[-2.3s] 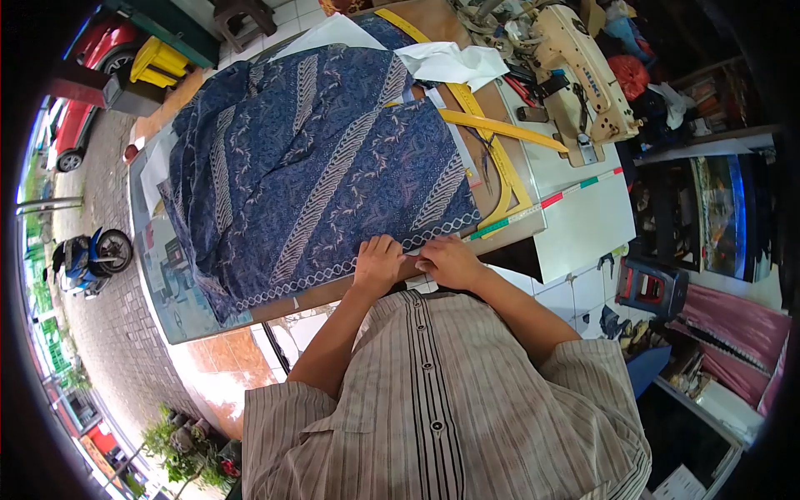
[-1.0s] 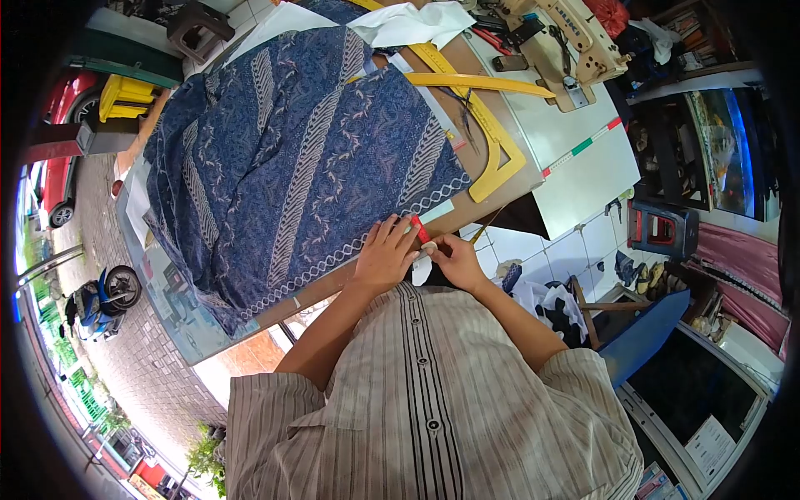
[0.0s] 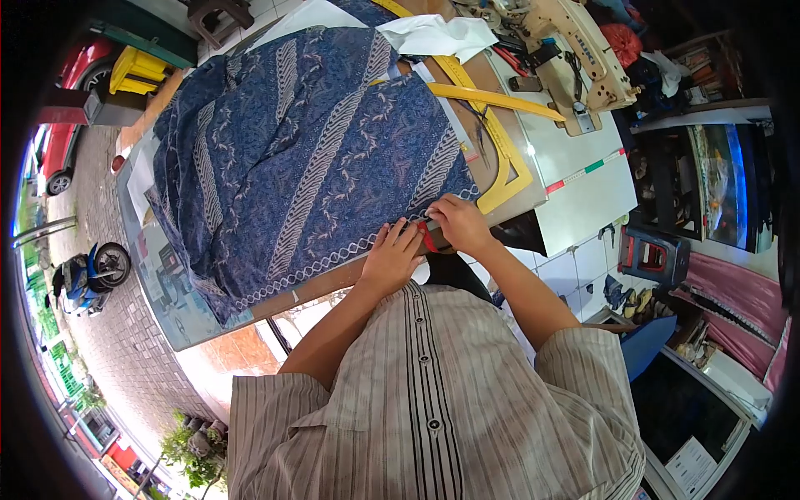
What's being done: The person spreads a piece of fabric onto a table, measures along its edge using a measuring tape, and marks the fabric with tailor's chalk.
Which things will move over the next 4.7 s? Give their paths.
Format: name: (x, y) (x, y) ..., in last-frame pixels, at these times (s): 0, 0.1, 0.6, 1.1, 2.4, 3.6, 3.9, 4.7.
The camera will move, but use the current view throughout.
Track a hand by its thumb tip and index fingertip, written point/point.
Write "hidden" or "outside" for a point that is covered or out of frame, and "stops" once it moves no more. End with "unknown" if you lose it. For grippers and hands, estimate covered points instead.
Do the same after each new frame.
multicolored measuring tape: (431, 245) (429, 244) (430, 244) (428, 242) (384, 259) (386, 261) (387, 258) (347, 276)
white tailor's chalk: (431, 214) (427, 211) (428, 209) (430, 252) (389, 266) (388, 272) (391, 266) (354, 286)
left hand: (421, 259)/(420, 231) (421, 259)/(420, 232) (421, 260)/(421, 231) (418, 258)/(421, 229) (378, 277)/(378, 252) (374, 278)/(378, 252) (348, 278)/(348, 256) (337, 297)/(338, 269)
right hand: (433, 214)/(436, 211) (429, 212)/(432, 209) (441, 217)/(438, 215) (429, 255)/(433, 251) (387, 267)/(392, 264) (389, 277)/(394, 272) (388, 270)/(391, 266) (350, 289)/(356, 285)

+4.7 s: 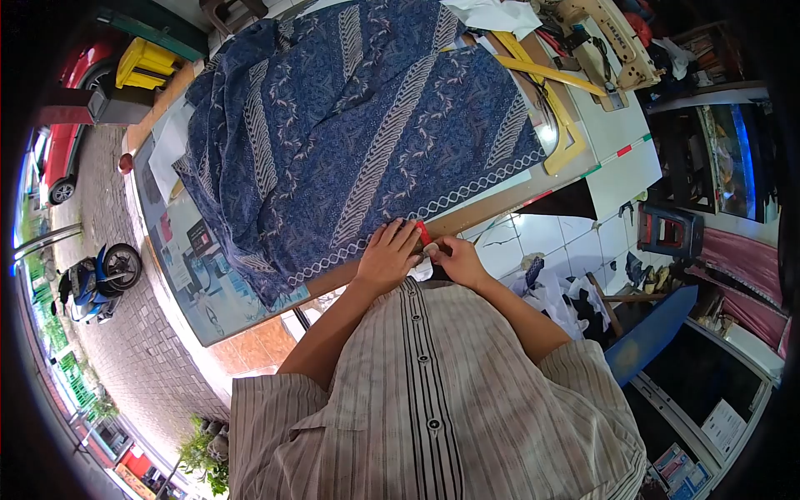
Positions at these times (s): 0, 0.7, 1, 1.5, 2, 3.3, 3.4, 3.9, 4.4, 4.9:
multicolored measuring tape: (425, 237) (426, 243) (425, 242) (425, 242) (411, 243) (385, 257) (383, 257) (386, 259) (387, 259) (375, 257)
white tailor's chalk: (431, 249) (427, 210) (430, 225) (435, 248) (414, 248) (391, 267) (391, 265) (397, 265) (402, 265) (381, 265)
left hand: (417, 259)/(417, 229) (416, 259)/(416, 230) (416, 260)/(414, 233) (416, 259)/(416, 228) (350, 250)/(348, 232) (379, 278)/(379, 250) (379, 278)/(379, 251) (378, 279)/(379, 252) (379, 278)/(379, 251) (339, 289)/(334, 267)
right hand: (429, 251)/(432, 248) (430, 212)/(430, 209) (426, 216)/(421, 213) (434, 249)/(439, 247) (409, 251)/(412, 249) (390, 269)/(393, 265) (391, 266)/(395, 262) (383, 236)/(384, 235) (403, 265)/(407, 264) (377, 271)/(378, 267)

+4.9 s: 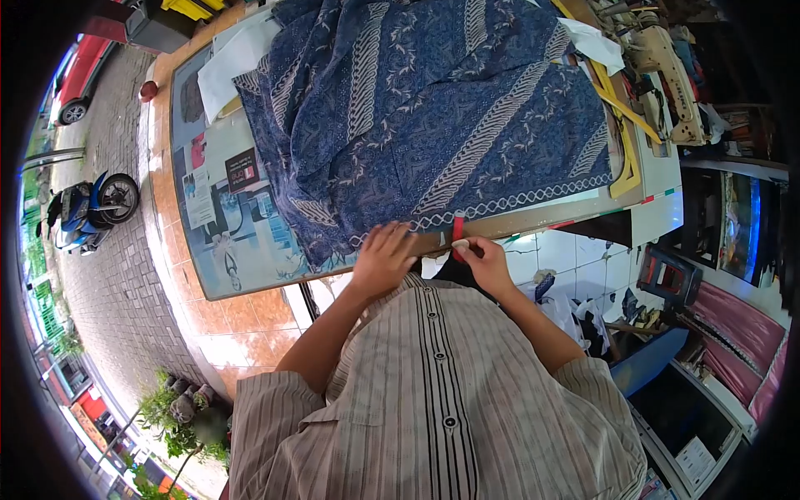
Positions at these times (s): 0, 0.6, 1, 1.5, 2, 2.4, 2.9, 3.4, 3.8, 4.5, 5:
multicolored measuring tape: (458, 234) (421, 243) (422, 243) (422, 246) (422, 249) (422, 246) (393, 248) (376, 256) (375, 255) (372, 256) (378, 263)
white tailor's chalk: (461, 244) (426, 258) (427, 258) (427, 258) (428, 257) (428, 257) (395, 257) (380, 267) (380, 268) (382, 271) (384, 274)
left hand: (414, 260)/(415, 235) (416, 262)/(420, 240) (415, 261)/(420, 241) (410, 261)/(418, 242) (409, 264)/(420, 240) (409, 264)/(419, 240) (353, 275)/(359, 256) (369, 280)/(375, 254) stops
right hand: (458, 248)/(457, 245) (425, 261)/(426, 257) (426, 261)/(426, 257) (426, 228)/(426, 224) (449, 253)/(452, 250) (427, 264)/(430, 258) (392, 262)/(394, 257) (378, 270)/(383, 264) (378, 270)/(383, 265) (382, 243)/(380, 238) (378, 279)/(385, 273)

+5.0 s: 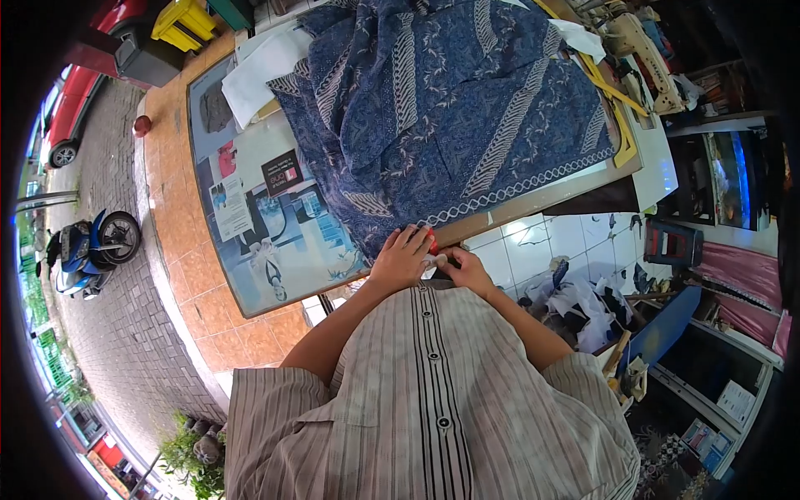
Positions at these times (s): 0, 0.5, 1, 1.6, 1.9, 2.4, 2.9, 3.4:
multicolored measuring tape: (434, 249) (422, 243) (407, 255) (382, 228) (448, 232) (752, 262) hidden (701, 150)
white tailor's chalk: (440, 259) (428, 252) (412, 262) (449, 272) (594, 288) hidden hidden hidden
left hand: (426, 263)/(431, 237) (386, 268)/(385, 257) (398, 273)/(398, 247) (304, 199)/(309, 186) (216, 156)/(220, 150) (763, 342)/(746, 322) (760, 189)/(756, 162) (674, 123)/(676, 115)
right hand: (437, 263)/(440, 258) (426, 253)/(426, 252) (409, 264)/(413, 261) (448, 274)/(444, 274) (591, 296)/(586, 292) unknown

